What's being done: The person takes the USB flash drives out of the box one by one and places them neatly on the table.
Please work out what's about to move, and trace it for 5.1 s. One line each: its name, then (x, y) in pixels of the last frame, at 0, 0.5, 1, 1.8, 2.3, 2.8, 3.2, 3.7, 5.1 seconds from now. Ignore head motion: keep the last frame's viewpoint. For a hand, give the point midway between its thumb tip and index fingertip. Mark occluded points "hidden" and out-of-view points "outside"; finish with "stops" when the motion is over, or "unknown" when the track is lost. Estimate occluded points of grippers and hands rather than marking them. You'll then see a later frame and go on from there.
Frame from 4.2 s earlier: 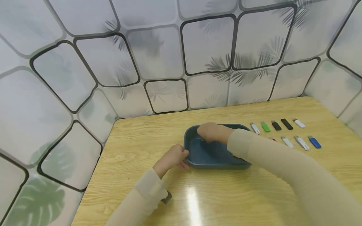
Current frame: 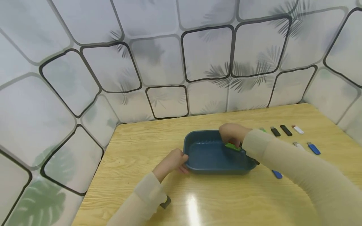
green USB flash drive: (232, 147) (229, 149) (232, 150) (233, 153) (233, 153) (233, 148) (237, 143) (266, 138) hidden
right hand: (228, 143) (224, 146) (229, 143) (226, 148) (226, 148) (227, 145) (231, 140) (261, 135) unknown

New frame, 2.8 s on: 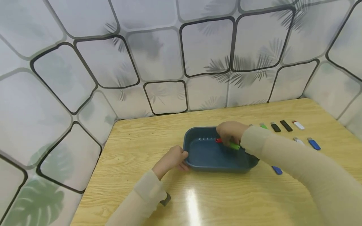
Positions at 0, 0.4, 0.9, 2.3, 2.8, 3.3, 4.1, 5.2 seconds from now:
green USB flash drive: (234, 146) (238, 141) (268, 135) hidden (304, 168) (304, 168) (304, 168) hidden
right hand: (227, 142) (232, 137) (262, 132) unknown

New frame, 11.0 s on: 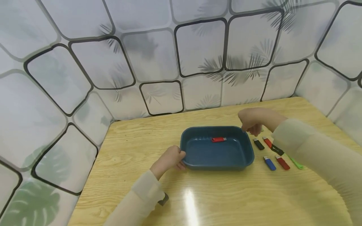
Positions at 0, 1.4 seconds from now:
bright red USB flash drive: (219, 139) (226, 145)
right hand: (247, 131) (220, 144)

